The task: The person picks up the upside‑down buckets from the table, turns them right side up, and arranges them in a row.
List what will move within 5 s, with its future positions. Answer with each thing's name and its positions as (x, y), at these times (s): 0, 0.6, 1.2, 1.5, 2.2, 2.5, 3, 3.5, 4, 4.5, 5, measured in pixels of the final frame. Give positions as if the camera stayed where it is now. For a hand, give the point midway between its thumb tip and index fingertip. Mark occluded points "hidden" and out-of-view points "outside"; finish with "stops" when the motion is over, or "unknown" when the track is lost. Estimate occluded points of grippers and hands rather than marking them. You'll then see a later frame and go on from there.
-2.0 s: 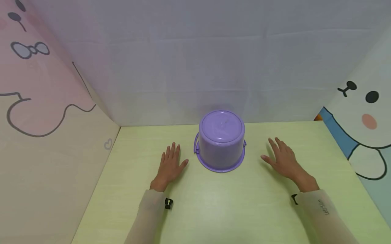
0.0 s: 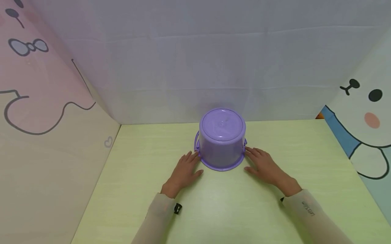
right hand: (244, 159) (242, 161) (241, 162) (242, 163) (242, 164) (243, 165) (243, 167) (245, 168) (246, 166) stops

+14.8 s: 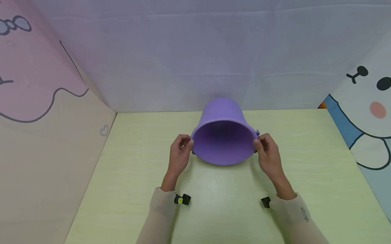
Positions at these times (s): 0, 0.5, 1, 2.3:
right hand: (254, 142) (256, 139) (257, 136) (260, 130)

